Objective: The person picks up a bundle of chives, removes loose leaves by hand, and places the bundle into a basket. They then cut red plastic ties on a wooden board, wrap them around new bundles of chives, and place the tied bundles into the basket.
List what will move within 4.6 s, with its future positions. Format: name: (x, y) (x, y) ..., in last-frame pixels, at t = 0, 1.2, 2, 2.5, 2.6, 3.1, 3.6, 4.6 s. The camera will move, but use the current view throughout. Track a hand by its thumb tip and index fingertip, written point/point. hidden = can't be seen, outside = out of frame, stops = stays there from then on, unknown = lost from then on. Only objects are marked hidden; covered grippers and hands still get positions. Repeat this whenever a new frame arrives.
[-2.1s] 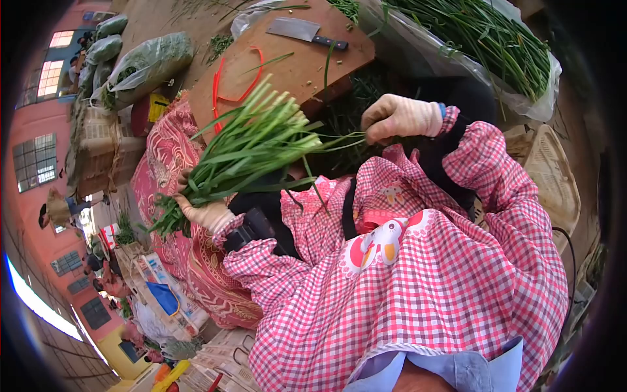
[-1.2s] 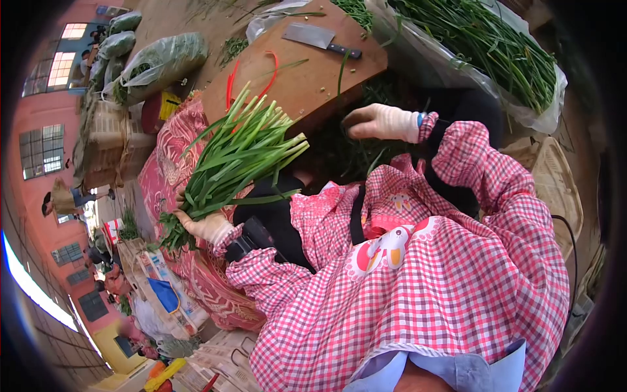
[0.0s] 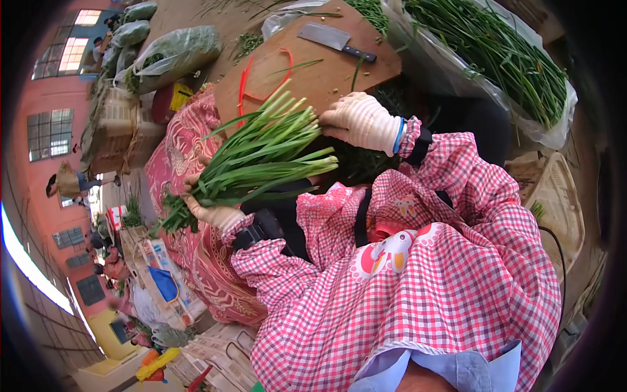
bundle of green chives: (250, 160) (249, 160) (261, 157) (259, 161) (249, 157) (221, 163) (179, 189) (227, 170)
single leafy chive stalk: hidden hidden (342, 163) (346, 122) (360, 97) (326, 78) (295, 63) (263, 76)
left hand: (183, 194)/(183, 187) (187, 180)/(194, 171) (203, 174)/(207, 171) (193, 183)/(198, 180) (185, 188)/(189, 186) (159, 203)/(161, 199) (141, 236)/(144, 228) (180, 207)/(181, 198)
right hand: (333, 133)/(329, 119) (310, 140)/(310, 129) (392, 176)/(383, 169) (403, 149)/(395, 147) (414, 141)/(407, 140) (359, 163)/(339, 132) (322, 81)/(323, 87) (305, 69)/(311, 65)

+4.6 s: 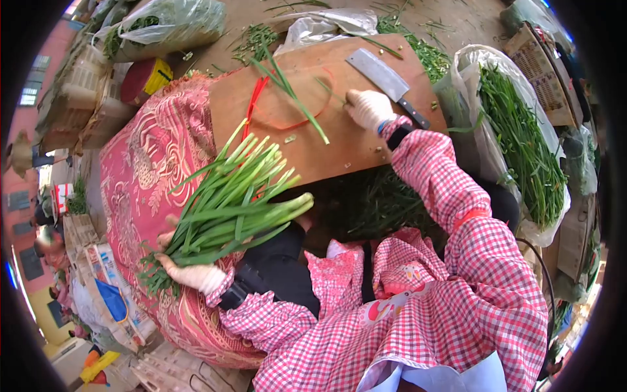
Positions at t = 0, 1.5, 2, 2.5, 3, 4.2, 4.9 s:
bundle of green chives: (225, 211) (306, 251) (262, 213) (275, 215) (310, 250) (258, 217) (231, 196)
left hand: (158, 252)/(161, 242) (176, 260)/(185, 259) (183, 260)/(182, 239) (180, 262)/(187, 255) (185, 255)/(200, 251) (169, 254)/(173, 246) (137, 240)/(148, 225)
right hand: (348, 106)/(355, 103) (411, 263)/(394, 257) (429, 287)/(419, 291) (392, 241)/(367, 226) (390, 256)/(364, 248) (408, 229)/(388, 218) (427, 229)/(424, 219)

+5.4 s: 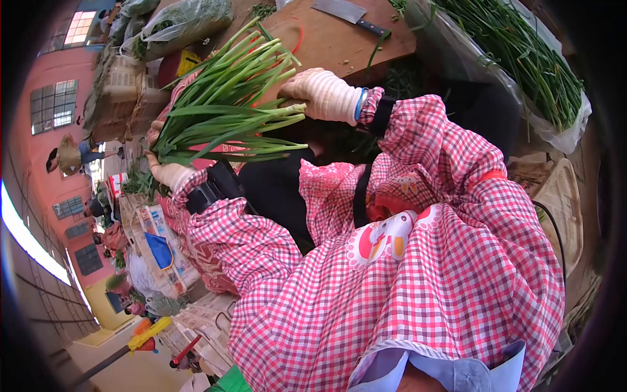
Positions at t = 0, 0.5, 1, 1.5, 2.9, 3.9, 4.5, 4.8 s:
bundle of green chives: (218, 110) (209, 95) (225, 90) (226, 121) (230, 137) (236, 136) (234, 135) (225, 145)
left hand: (144, 153)/(147, 143) (135, 149)/(137, 135) (149, 140)/(154, 128) (158, 158)/(164, 154) (171, 144)/(176, 140) (174, 175)/(183, 172) (167, 163)/(179, 165) (162, 168)/(172, 169)
right hand: (292, 109)/(283, 92) (376, 141)/(354, 118) (276, 154)/(265, 146) (335, 104)/(328, 87) (302, 111)/(295, 101) (375, 135)/(361, 123) (320, 128)/(319, 137) (343, 133)/(332, 116)

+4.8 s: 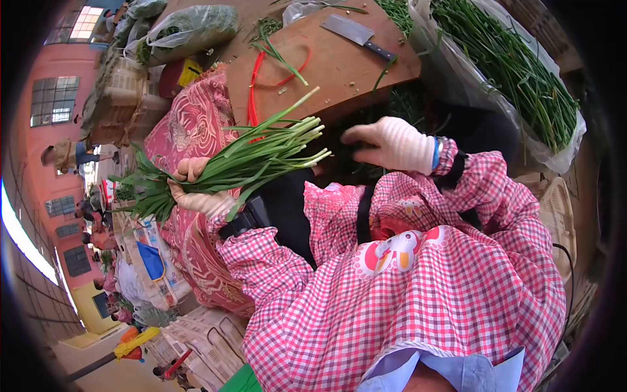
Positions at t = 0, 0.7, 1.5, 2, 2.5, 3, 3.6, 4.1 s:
bundle of green chives: (238, 162) (232, 173) (253, 180) (261, 190) (251, 203) (279, 208) (271, 215) (272, 212)
left hand: (170, 181)/(181, 182) (168, 191)/(180, 193) (177, 206)/(184, 204) (185, 221)/(193, 219) (188, 240)/(187, 234) (201, 257)/(202, 256) (198, 272)/(191, 268) (186, 274)/(190, 275)
right hand: (360, 158)/(350, 140) (399, 159)/(392, 150) (338, 135)/(335, 139) (333, 166)/(323, 153) (399, 163)/(399, 164) (330, 176)/(326, 173) (380, 188)/(354, 158) (333, 174)/(315, 160)

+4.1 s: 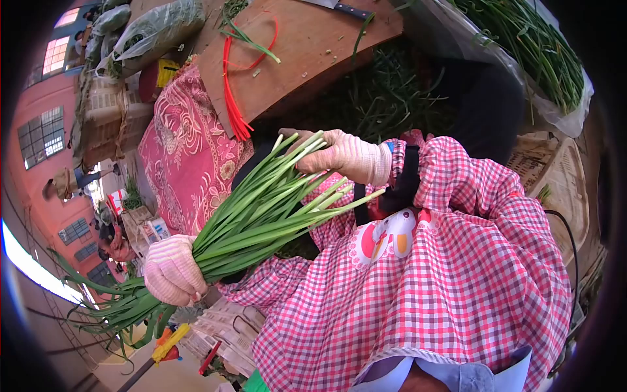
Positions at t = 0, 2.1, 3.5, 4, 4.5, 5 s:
bundle of green chives: (240, 225) (221, 190) (230, 132) (257, 130) (263, 130) (268, 128)
left hand: (172, 300)/(177, 299) (124, 228)/(149, 224) (162, 132)/(172, 121) (180, 151)/(190, 139) (189, 155)/(197, 142) (190, 152)/(202, 141)
right hand: (302, 168)/(284, 152) (360, 154)/(361, 159) (318, 108)/(306, 88) (335, 64)/(332, 62) (340, 99)/(336, 86) (328, 100)/(328, 85)

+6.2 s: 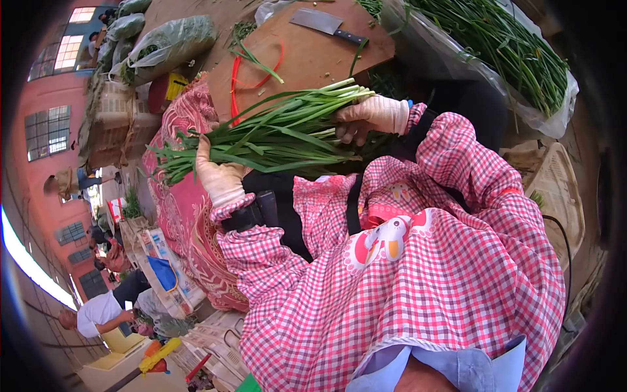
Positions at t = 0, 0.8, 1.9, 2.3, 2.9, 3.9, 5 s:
bundle of green chives: (269, 135) (237, 131) (231, 122) (239, 120) (235, 128) (238, 130) (228, 143)
left hand: (199, 138)/(211, 130) (178, 152)/(185, 144) (194, 166)/(184, 162) (186, 165)/(185, 158) (179, 169)/(184, 158) (179, 164)/(185, 152) (163, 172)/(170, 163)
right hand: (339, 114)/(333, 118) (313, 136)/(307, 123) (323, 102)/(317, 92) (307, 96)/(297, 84) (313, 130)/(310, 129) (299, 101)/(291, 89) (390, 133)/(380, 125)

